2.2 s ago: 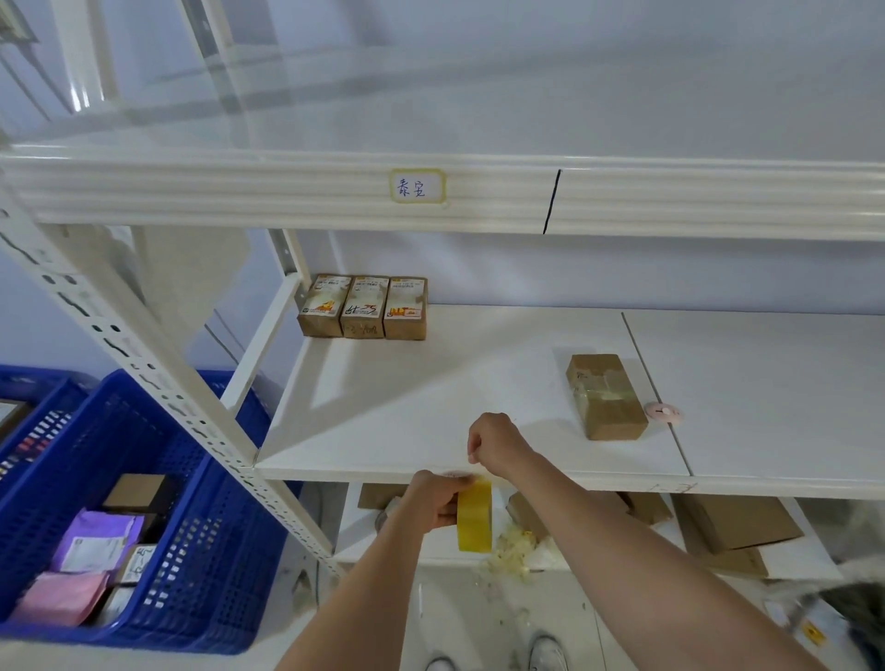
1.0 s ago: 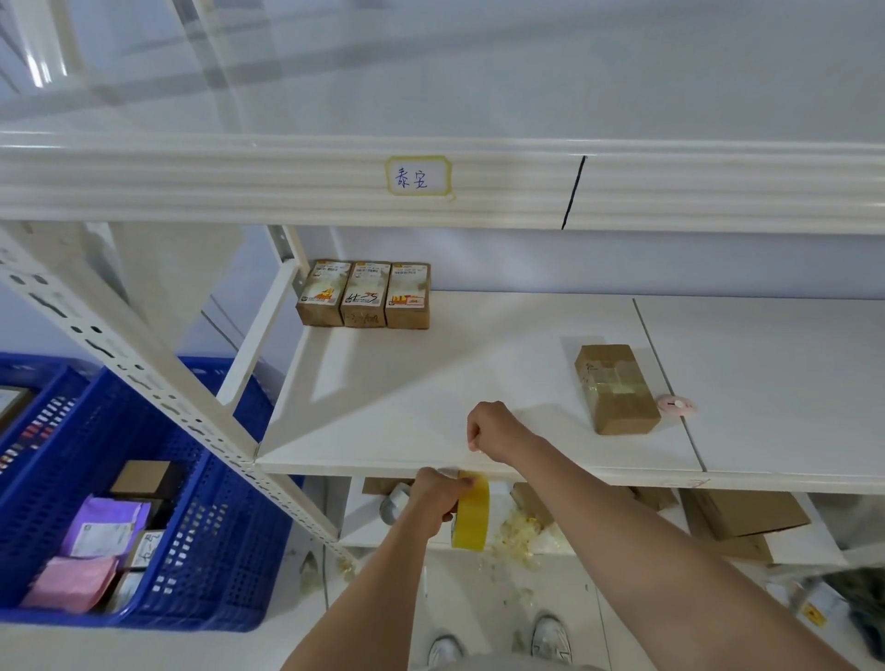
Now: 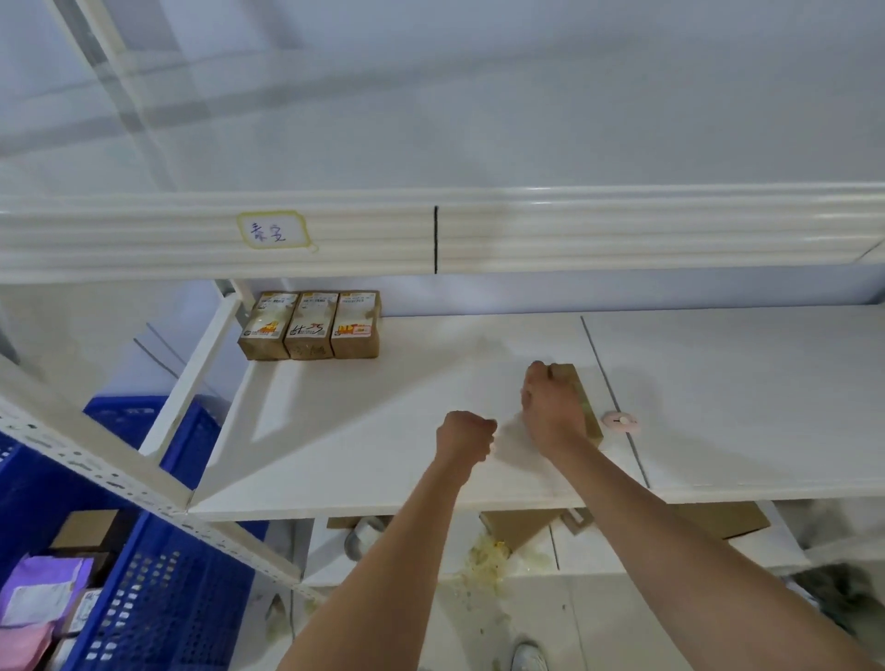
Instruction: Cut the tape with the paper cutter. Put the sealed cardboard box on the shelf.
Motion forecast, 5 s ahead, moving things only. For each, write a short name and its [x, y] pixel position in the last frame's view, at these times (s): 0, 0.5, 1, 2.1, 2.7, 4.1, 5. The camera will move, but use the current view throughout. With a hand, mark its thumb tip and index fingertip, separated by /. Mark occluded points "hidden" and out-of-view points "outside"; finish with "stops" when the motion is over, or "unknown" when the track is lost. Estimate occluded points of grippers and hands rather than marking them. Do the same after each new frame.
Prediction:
small taped cardboard box: [574, 403] [561, 410] [561, 411] [559, 420] [558, 417] [559, 403] [549, 399]
left hand: [488, 427]/[488, 434] [544, 409]/[536, 415] [538, 409]/[528, 411] [530, 418]/[523, 414] [532, 418]/[523, 425] [548, 386]/[535, 391] [532, 370]/[534, 384]
right hand: [529, 391]/[533, 380] [570, 407]/[588, 395] [566, 408]/[583, 406] [519, 402]/[526, 371] [523, 397]/[515, 363] [579, 379]/[577, 383] [569, 370]/[557, 388]

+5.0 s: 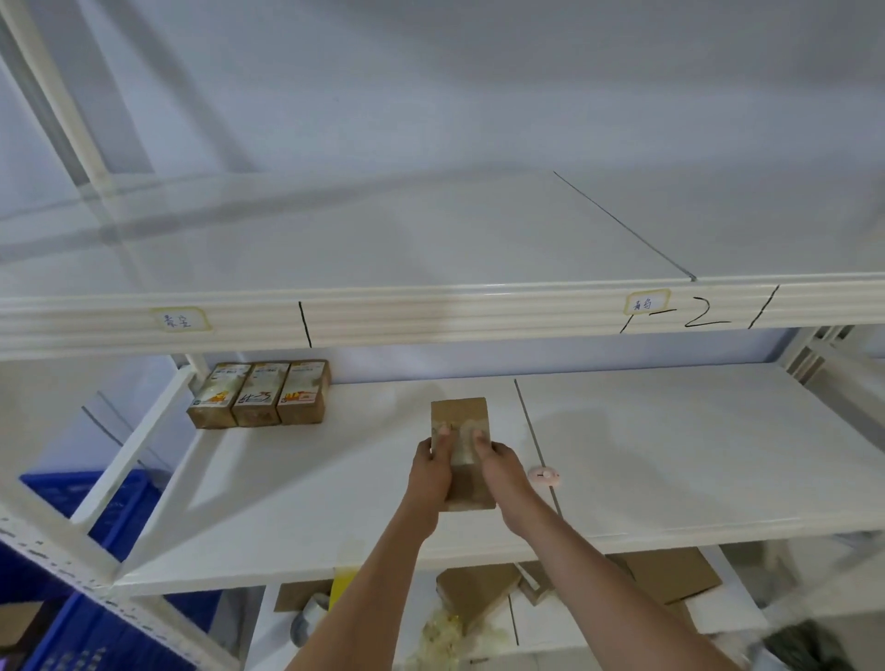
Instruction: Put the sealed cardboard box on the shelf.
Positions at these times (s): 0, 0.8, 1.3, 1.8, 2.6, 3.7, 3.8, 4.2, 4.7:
small taped cardboard box: [462, 454] [640, 434] [628, 426] [634, 433] [689, 425] [573, 464] [536, 470] [445, 461] [377, 433]
left hand: [444, 427]/[451, 440] [612, 415]/[609, 411] [638, 428]/[610, 423] [629, 410]/[626, 423] [674, 398]/[668, 417] [557, 462]/[539, 449] [520, 468]/[504, 454] [425, 459]/[415, 452] [375, 426]/[350, 430]
right hand: [475, 425]/[472, 444] [632, 419]/[655, 424] [667, 410]/[656, 420] [653, 412]/[638, 426] [711, 404]/[694, 416] [592, 442]/[581, 436] [555, 446]/[548, 445] [451, 459]/[463, 452] [383, 464]/[388, 435]

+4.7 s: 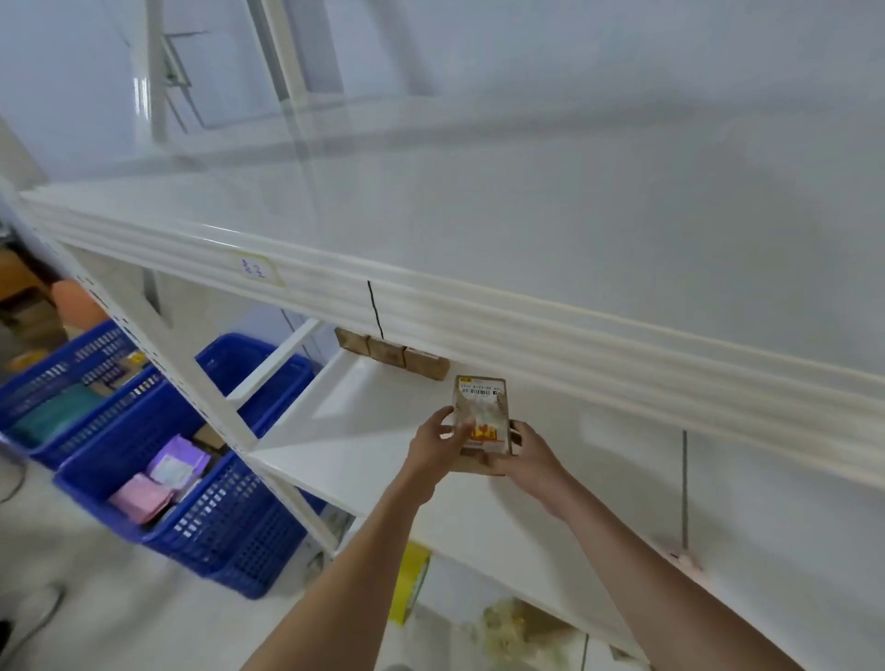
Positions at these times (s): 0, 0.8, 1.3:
small taped cardboard box: [481, 422] [458, 393] [458, 364]
left hand: [479, 416]/[457, 406] [423, 417]/[446, 392] [432, 390]/[451, 360]
right hand: [476, 459]/[494, 428] [449, 418]/[483, 399] [459, 401]/[461, 386]

